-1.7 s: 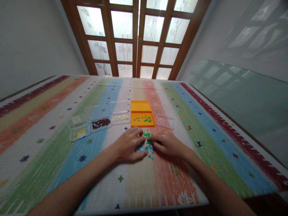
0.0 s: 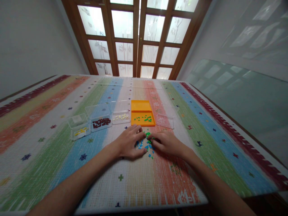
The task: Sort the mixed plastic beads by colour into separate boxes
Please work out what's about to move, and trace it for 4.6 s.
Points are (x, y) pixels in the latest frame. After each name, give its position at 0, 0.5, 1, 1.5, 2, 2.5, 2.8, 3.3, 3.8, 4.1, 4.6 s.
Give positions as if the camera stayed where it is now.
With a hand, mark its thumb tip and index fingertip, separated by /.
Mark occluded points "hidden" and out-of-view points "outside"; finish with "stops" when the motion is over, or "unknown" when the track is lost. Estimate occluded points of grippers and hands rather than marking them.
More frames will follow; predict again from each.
left hand: (148, 150)/(146, 140) (145, 152)/(144, 142) (145, 155)/(147, 144) (143, 155)/(147, 145) (145, 155)/(146, 143) (148, 155)/(152, 142) (151, 157)/(151, 144) (149, 156)/(150, 148) (151, 155)/(151, 144) (150, 153)/(150, 142) (150, 152)/(149, 142)
right hand: (153, 141)/(148, 142) (151, 144)/(145, 145) (153, 144)/(149, 146) (151, 143)/(148, 145) (153, 151)/(151, 153) (159, 135)/(158, 136) (160, 136)/(156, 137) (159, 138)/(155, 139) (157, 135)/(157, 136) (156, 138)/(151, 139) (157, 139)/(151, 140)

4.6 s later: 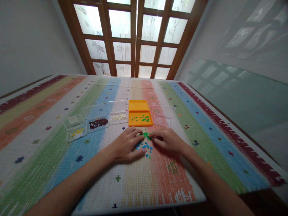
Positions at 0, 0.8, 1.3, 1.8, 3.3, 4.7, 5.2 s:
left hand: (147, 152)/(146, 142) (146, 150)/(144, 142) (146, 150)/(145, 143) (149, 153)/(150, 143) (145, 157)/(147, 147) (141, 148)/(144, 138) (128, 131)/(133, 130)
right hand: (154, 139)/(148, 139) (151, 138)/(146, 139) (155, 138)/(149, 138) (155, 139)/(149, 139) (154, 140)/(147, 140) (155, 136)/(156, 139) (158, 135)/(157, 137)

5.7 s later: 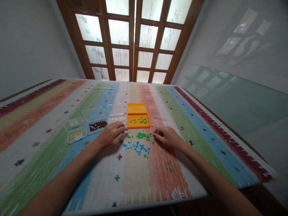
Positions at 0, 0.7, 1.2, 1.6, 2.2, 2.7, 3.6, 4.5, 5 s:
blue bead: (153, 143) (153, 143) (153, 143) (153, 143) (150, 148) (149, 149) hidden hidden hidden
left hand: (124, 132)/(128, 133) (127, 137)/(129, 138) (147, 160)/(147, 159) (148, 158)/(147, 161) (135, 120)/(135, 121) (136, 119)/(136, 121) (133, 119)/(133, 121) (132, 113)/(133, 114) (124, 141)/(126, 141)
right hand: (155, 135)/(155, 138) (159, 134)/(159, 136) (157, 138)/(154, 140) (158, 144)/(153, 144) (152, 150)/(152, 150) (153, 150)/(149, 150) (158, 144)/(155, 145) (154, 143)/(152, 144) (154, 149)/(153, 151)

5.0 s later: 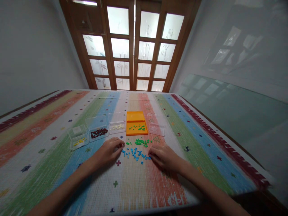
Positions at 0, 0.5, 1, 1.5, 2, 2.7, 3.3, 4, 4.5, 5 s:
left hand: (123, 147)/(125, 147) (124, 150)/(127, 145) (126, 144)/(128, 146) (130, 130)/(131, 131) (128, 130)/(130, 131) (126, 140)/(129, 142) (129, 129)/(130, 131) (128, 125)/(129, 128) (129, 139)/(132, 140) (128, 142)/(131, 144)
right hand: (152, 155)/(151, 158) (152, 154)/(150, 156) (150, 142)/(149, 144) (150, 141)/(148, 142) (141, 129)/(139, 129) (138, 129)/(136, 127) (141, 139)/(138, 142) (142, 143)/(140, 143) (143, 127)/(142, 128) (143, 124)/(143, 124)

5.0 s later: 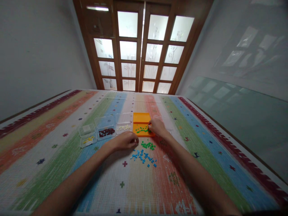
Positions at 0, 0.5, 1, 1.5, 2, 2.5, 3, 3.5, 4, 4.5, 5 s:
left hand: (135, 143)/(138, 145) (135, 126)/(137, 127) (134, 127)/(135, 130) (137, 135)/(140, 136) (141, 146)/(142, 146) (142, 148)/(145, 148) (142, 147)/(146, 149) (142, 147)/(143, 148) (142, 125)/(143, 125) (140, 125)/(142, 126) (135, 123)/(138, 123)
right hand: (150, 126)/(149, 126) (157, 131)/(153, 132) (155, 131)/(151, 133) (155, 146)/(152, 144) (156, 149)/(153, 147) stops

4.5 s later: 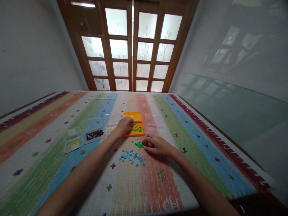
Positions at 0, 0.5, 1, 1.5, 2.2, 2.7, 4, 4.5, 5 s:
left hand: (130, 125)/(132, 126) (125, 123)/(128, 123) (123, 128)/(129, 128) (133, 138)/(136, 139) (141, 148)/(143, 149) (141, 148)/(143, 150) (143, 148)/(142, 149) (139, 142)/(139, 142) (128, 132)/(129, 133)
right hand: (146, 148)/(143, 146) (147, 149)/(144, 147) (147, 147)/(144, 145) (146, 147)/(145, 147) (151, 150)/(150, 149) (150, 150)/(148, 149) (140, 124)/(139, 124) (142, 125)/(140, 124) (144, 124)/(141, 124)

